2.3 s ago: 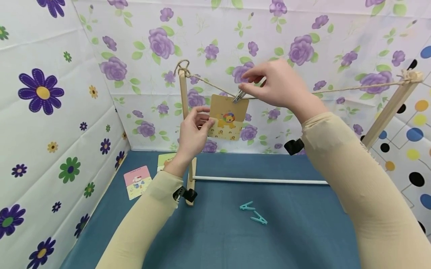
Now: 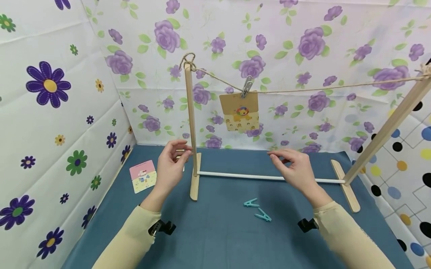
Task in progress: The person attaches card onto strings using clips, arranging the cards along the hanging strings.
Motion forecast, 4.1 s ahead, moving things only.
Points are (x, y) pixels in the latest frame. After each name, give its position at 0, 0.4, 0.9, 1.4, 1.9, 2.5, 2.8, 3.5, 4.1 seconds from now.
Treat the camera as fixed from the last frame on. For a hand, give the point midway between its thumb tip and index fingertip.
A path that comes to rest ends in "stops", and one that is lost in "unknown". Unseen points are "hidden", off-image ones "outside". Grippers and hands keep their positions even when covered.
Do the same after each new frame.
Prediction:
left hand: (187, 146) (173, 162) (163, 169) (141, 170) (139, 171) (143, 171) (147, 171) (148, 170) (147, 173)
right hand: (266, 155) (262, 176) (261, 186) (259, 194) (259, 198) (257, 203) (257, 205) (257, 207) (257, 211)

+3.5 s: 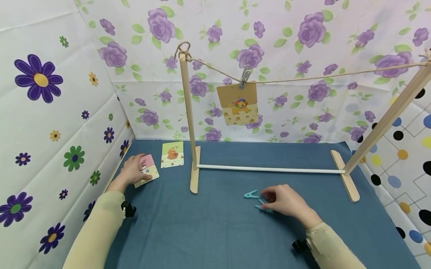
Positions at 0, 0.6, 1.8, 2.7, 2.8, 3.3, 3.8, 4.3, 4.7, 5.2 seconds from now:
left hand: (147, 165) (146, 168) (146, 168) (146, 166) (147, 166) (145, 165) (142, 163) (138, 165) (137, 167) (138, 170)

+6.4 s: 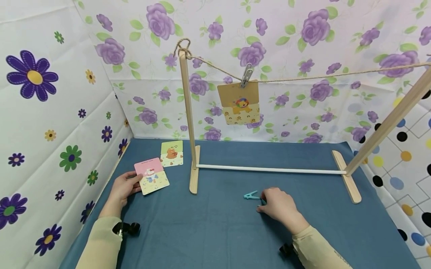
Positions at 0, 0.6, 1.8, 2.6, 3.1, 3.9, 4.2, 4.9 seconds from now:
pink and yellow picture card: (152, 176) (153, 176) (157, 177) (160, 177) (162, 176) (170, 178) (173, 179) (193, 181)
teal clothespin: (263, 200) (264, 201) (274, 197) (276, 196) (278, 192) (282, 181) (284, 178) (291, 165)
left hand: (141, 172) (141, 172) (146, 172) (149, 172) (150, 172) (157, 173) (160, 173) (181, 174)
right hand: (256, 204) (257, 203) (267, 196) (270, 193) (274, 189) (281, 178) (284, 175) (293, 162)

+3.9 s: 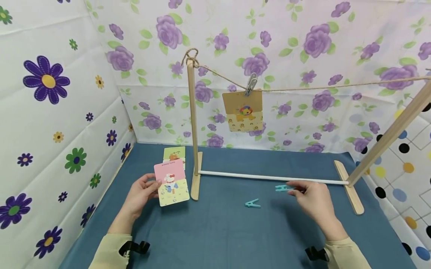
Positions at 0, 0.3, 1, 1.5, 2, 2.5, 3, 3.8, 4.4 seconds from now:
pink and yellow picture card: (172, 182) (175, 184) (195, 186) (216, 185) (221, 170) (226, 165) (230, 163) (240, 161) (251, 156)
teal clothespin: (284, 188) (286, 186) (293, 172) (298, 164) (301, 156) (299, 153) (300, 150) (307, 145) (319, 137)
left hand: (159, 177) (163, 178) (183, 179) (202, 177) (206, 164) (211, 160) (216, 157) (224, 155) (235, 150)
right hand: (283, 186) (286, 182) (296, 169) (300, 160) (304, 153) (303, 150) (305, 146) (314, 143) (324, 132)

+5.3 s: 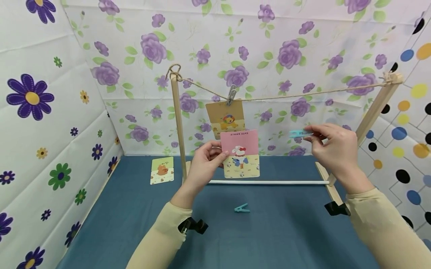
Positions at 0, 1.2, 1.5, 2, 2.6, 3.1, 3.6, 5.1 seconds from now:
pink and yellow picture card: (240, 154) (254, 148) (258, 148) (266, 142) (275, 136) (274, 135) (276, 132) (277, 126)
teal clothespin: (300, 134) (309, 121) (311, 121) (313, 114) (315, 106) (314, 103) (309, 97) (297, 94)
left hand: (225, 149) (239, 144) (243, 145) (251, 138) (258, 133) (259, 131) (261, 126) (261, 122)
right hand: (306, 130) (316, 117) (318, 117) (320, 108) (322, 99) (321, 97) (315, 92) (301, 90)

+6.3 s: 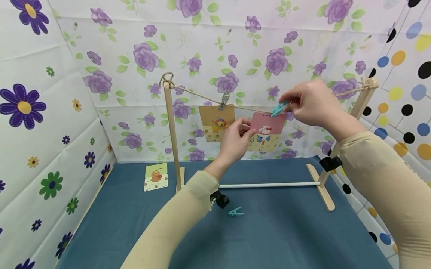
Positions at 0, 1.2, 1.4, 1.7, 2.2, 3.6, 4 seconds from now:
right hand: (282, 104) (275, 109) (276, 109) (276, 110) (275, 109) (281, 112) (279, 120)

